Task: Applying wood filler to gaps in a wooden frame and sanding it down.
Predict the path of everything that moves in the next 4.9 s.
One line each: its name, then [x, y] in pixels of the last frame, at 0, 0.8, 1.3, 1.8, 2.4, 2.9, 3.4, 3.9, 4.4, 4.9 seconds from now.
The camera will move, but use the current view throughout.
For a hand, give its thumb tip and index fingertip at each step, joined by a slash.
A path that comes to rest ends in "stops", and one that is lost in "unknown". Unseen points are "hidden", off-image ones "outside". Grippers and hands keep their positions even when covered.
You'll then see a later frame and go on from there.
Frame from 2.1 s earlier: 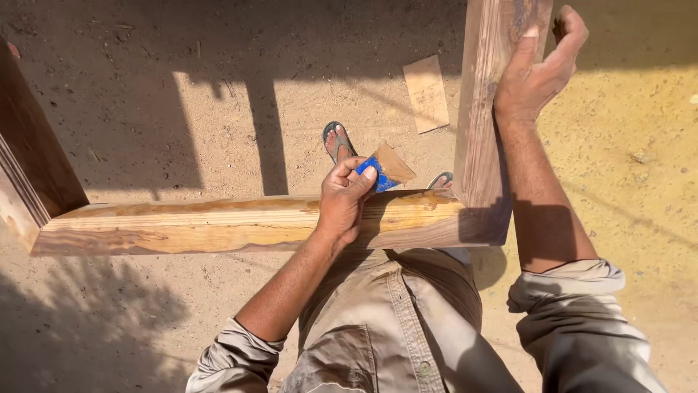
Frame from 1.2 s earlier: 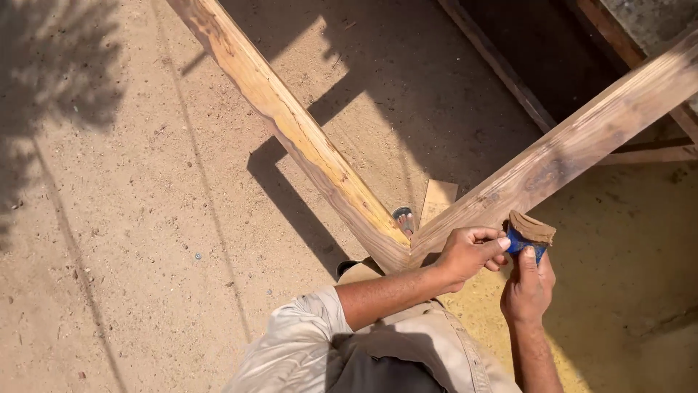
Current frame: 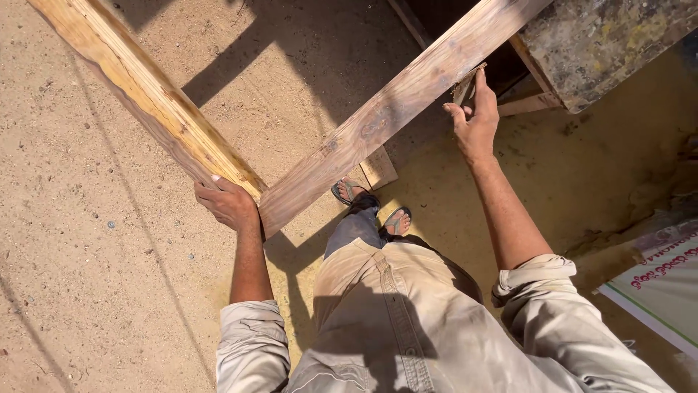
blue putty scraper with brown filler: [467, 85] [468, 76] [508, 88] [477, 41] [469, 61] [456, 80] [309, 80] [265, 166] [268, 178] [271, 180]
left hand: [217, 179]/[194, 184] [217, 176]/[196, 185] [218, 174]/[198, 180] [216, 178]/[199, 182] [220, 170]/[200, 178] [221, 170]/[202, 178] [194, 191]/[202, 203] [189, 189]/[201, 198] [189, 188]/[202, 194] [190, 188]/[207, 191]
right hand: [445, 105]/[478, 68] [454, 95]/[478, 56] [514, 89]/[519, 86] [496, 40]/[484, 27] [483, 60]/[471, 46] [470, 79]/[451, 70] [311, 78]/[306, 76] [278, 158]/[260, 169] [284, 173]/[261, 181] [290, 174]/[262, 185]

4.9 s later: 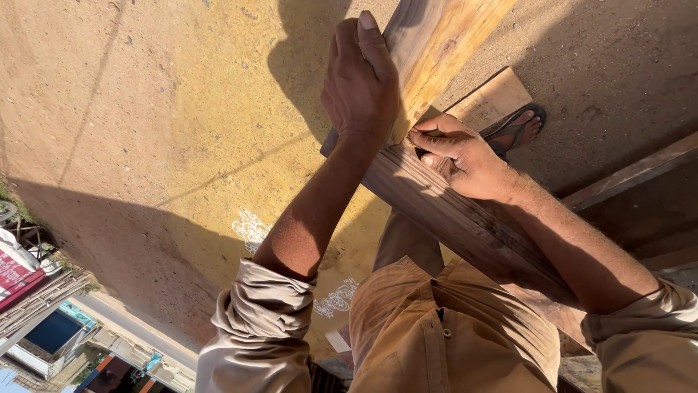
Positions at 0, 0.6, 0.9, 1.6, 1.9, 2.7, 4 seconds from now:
blue putty scraper with brown filler: [419, 142] [431, 140] [427, 132] [410, 141] [433, 136] [418, 134] [414, 139]
left hand: [365, 24]/[369, 36] [368, 24]/[378, 39] [367, 24]/[377, 45] [368, 24]/[379, 48] [366, 21]/[380, 40] [366, 24]/[379, 49] [367, 24]/[383, 49]
right hand: [435, 166]/[408, 139] [483, 158]/[435, 148] [461, 160]/[430, 132] [445, 170]/[408, 146] [491, 148]/[437, 142] [459, 163]/[410, 134] [443, 166]/[407, 147]

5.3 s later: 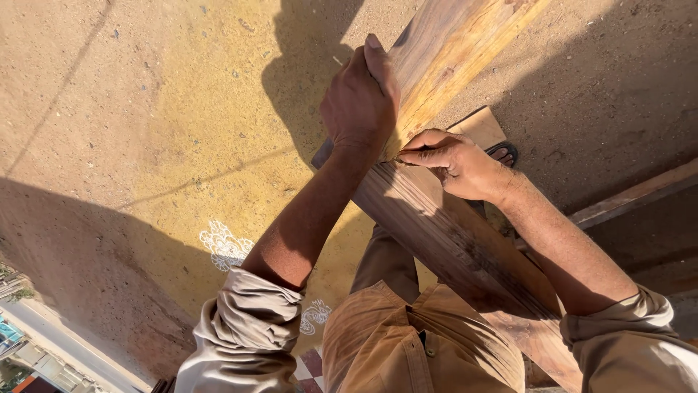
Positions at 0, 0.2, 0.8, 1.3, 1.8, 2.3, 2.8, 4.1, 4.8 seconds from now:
blue putty scraper with brown filler: [404, 158] [411, 154] [406, 150] [402, 157] [412, 157] [406, 157] [401, 158] [406, 157] [436, 128]
right hand: [436, 178]/[399, 159] [458, 171]/[409, 164] [438, 168]/[407, 150] [429, 172]/[399, 159] [457, 178]/[413, 167] [432, 192]/[411, 157] [438, 196]/[396, 163] [447, 173]/[406, 164] [430, 148]/[427, 138]

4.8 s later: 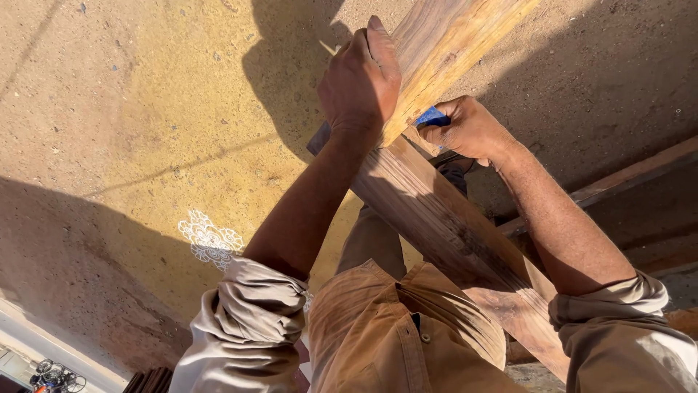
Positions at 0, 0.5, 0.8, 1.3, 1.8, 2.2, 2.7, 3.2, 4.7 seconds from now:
blue putty scraper with brown filler: [429, 118] [426, 118] [422, 124] [416, 134] [459, 138] [427, 133] [459, 149] [395, 170] [387, 169]
left hand: [376, 26]/[376, 51] [380, 29]/[376, 50] [380, 26]/[379, 53] [380, 27]/[380, 52] [380, 23]/[374, 40] [377, 21]/[377, 46] [382, 26]/[377, 47] [409, 31]/[408, 47] [424, 32]/[419, 54]
right hand: [423, 137]/[420, 127] [417, 135]/[416, 128] [413, 140]/[408, 131] [410, 152]/[404, 144] [460, 132]/[465, 118] [427, 123]/[424, 112] [456, 146]/[466, 135] [412, 181]/[388, 158] [401, 165]/[372, 150]

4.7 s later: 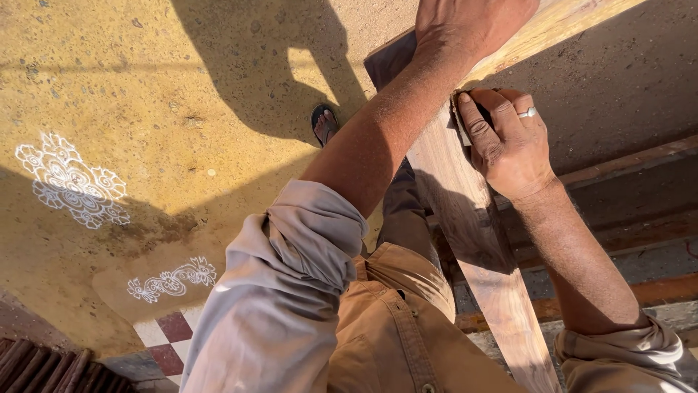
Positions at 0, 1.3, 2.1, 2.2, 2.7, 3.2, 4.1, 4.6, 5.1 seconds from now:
blue putty scraper with brown filler: [460, 122] [493, 180] [524, 184] [521, 182] [515, 177] [516, 180] [508, 177] [511, 180] [472, 127]
left hand: outside/[498, 13] [428, 122]/[448, 95] [481, 178]/[531, 173] [486, 180]/[532, 172] [480, 196]/[520, 181] [430, 84]/[467, 91] [441, 102]/[473, 106] [444, 85]/[438, 83] outside
right hand: [471, 123]/[459, 95] [491, 184]/[502, 169] [528, 188]/[522, 174] [529, 186]/[523, 172] [517, 185]/[518, 169] [526, 187]/[524, 172] [513, 183]/[514, 171] [517, 184]/[515, 173] [480, 143]/[481, 119]

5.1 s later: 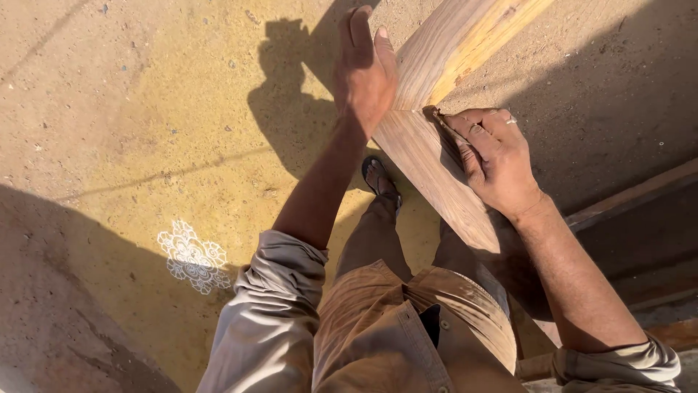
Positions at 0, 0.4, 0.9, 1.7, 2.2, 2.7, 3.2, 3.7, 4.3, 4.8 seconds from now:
blue putty scraper with brown filler: [449, 128] [430, 130] [453, 95] [448, 101] [437, 115] [438, 111] [458, 101] [439, 113] [501, 165] [520, 173]
left hand: [379, 30]/[365, 9] [386, 35]/[372, 18] [387, 37]/[373, 14] [388, 41]/[374, 16] [386, 43]/[372, 20] [388, 41]/[377, 22] [387, 43]/[372, 14] [386, 42]/[373, 19] [406, 84]/[415, 65] [404, 134]/[437, 113]
right hand: [462, 139]/[453, 119] [448, 139]/[424, 115] [482, 132]/[446, 114] [465, 133]/[434, 113] [466, 144]/[437, 116] [449, 133]/[425, 111] [481, 144]/[448, 131] [448, 134]/[427, 113] [504, 168]/[496, 152] [517, 178]/[523, 163]

